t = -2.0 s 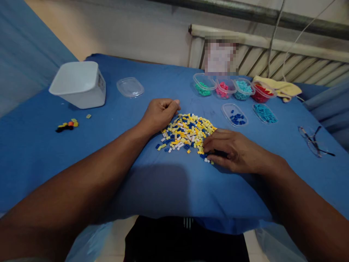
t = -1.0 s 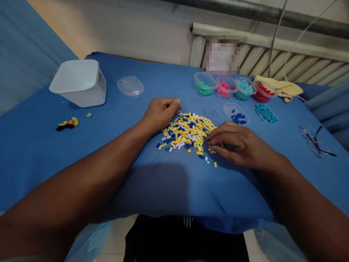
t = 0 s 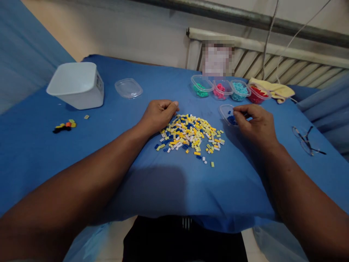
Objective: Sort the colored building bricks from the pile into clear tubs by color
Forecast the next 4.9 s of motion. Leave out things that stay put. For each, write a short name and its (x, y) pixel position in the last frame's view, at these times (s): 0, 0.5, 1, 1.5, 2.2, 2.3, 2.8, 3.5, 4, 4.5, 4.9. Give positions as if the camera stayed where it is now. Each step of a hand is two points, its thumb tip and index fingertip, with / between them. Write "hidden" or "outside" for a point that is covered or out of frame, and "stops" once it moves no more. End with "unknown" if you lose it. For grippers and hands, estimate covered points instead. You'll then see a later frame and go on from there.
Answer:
small dark blue brick: (199, 157) (199, 158) (205, 139) (238, 114) hidden hidden hidden hidden hidden hidden hidden
right hand: (235, 113)/(231, 112) (199, 162)/(201, 160) (209, 141)/(203, 140) (239, 115)/(237, 111) (205, 134)/(199, 132) (204, 133)/(199, 131) (207, 136)/(200, 132) (217, 122)/(212, 115) (200, 139)/(198, 142) (207, 140)/(204, 140) (207, 140)/(204, 141)

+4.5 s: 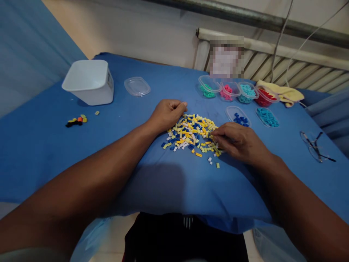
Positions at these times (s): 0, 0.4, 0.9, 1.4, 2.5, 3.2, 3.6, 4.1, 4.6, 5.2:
small dark blue brick: hidden hidden (210, 140) (239, 115) hidden hidden hidden hidden hidden hidden
small dark blue brick: hidden hidden hidden hidden (199, 134) (242, 111) hidden hidden hidden hidden
small dark blue brick: hidden hidden hidden hidden hidden hidden hidden (195, 145) (238, 113) hidden
right hand: (214, 140)/(210, 139) (214, 140)/(209, 141) (214, 144)/(209, 142) (241, 117)/(237, 115) (203, 135)/(198, 135) (243, 113)/(242, 110) (220, 122)/(214, 122) (197, 145)/(194, 147) (241, 115)/(237, 113) (220, 121)/(216, 121)

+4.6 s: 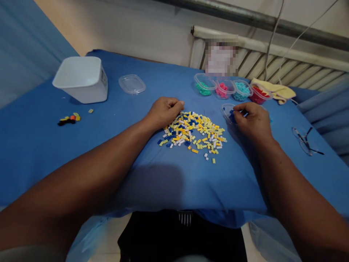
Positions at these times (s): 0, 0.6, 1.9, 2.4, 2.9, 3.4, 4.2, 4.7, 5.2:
small dark blue brick: hidden hidden (197, 128) (240, 108) hidden hidden hidden hidden hidden
right hand: (236, 112)/(233, 110) (216, 118)/(211, 118) (202, 129)/(195, 130) (241, 110)/(239, 107) (243, 110)/(241, 105) (206, 124)/(200, 122) (226, 113)/(221, 111) (240, 109)/(236, 105) (191, 140)/(181, 137)

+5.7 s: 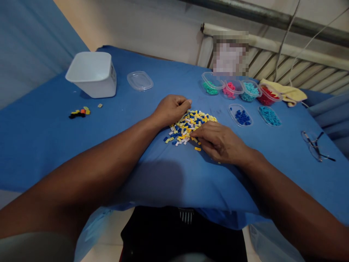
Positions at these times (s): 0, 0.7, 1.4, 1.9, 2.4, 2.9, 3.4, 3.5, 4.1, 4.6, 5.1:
small dark blue brick: hidden hidden (191, 143) (248, 110) hidden hidden hidden hidden hidden hidden hidden
small dark blue brick: hidden hidden hidden hidden hidden hidden (199, 121) (199, 121) (213, 118) (241, 105) hidden
right hand: (201, 141)/(190, 139) (199, 139)/(193, 139) (198, 144)/(190, 145) (250, 112)/(247, 108) (253, 111)/(251, 107) (231, 112)/(228, 110) (202, 124)/(199, 120) (202, 124)/(198, 120) (217, 118)/(212, 117) (242, 109)/(240, 102) (243, 104)/(238, 101)

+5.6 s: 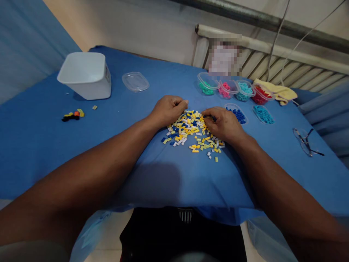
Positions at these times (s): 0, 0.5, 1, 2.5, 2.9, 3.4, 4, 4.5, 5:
right hand: (206, 120)/(199, 116) (212, 120)/(207, 116) (216, 113)/(210, 111) (220, 120)/(215, 118) (215, 119)/(209, 117) (223, 115)/(218, 111) (218, 114)/(212, 111) (207, 126)/(196, 124) (211, 126)/(202, 126)

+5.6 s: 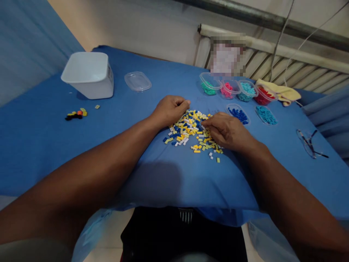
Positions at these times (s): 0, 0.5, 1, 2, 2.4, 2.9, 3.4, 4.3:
small dark blue brick: hidden (198, 125) (197, 125) (237, 109) hidden hidden hidden hidden
small dark blue brick: hidden hidden hidden hidden hidden (199, 127) (200, 125) (234, 109)
right hand: (210, 129)/(200, 128) (201, 125)/(194, 123) (201, 126)/(194, 125) (239, 110)/(238, 108) (235, 108)/(232, 106) (203, 127)/(196, 128) (205, 126)/(198, 126) (235, 110)/(234, 107)

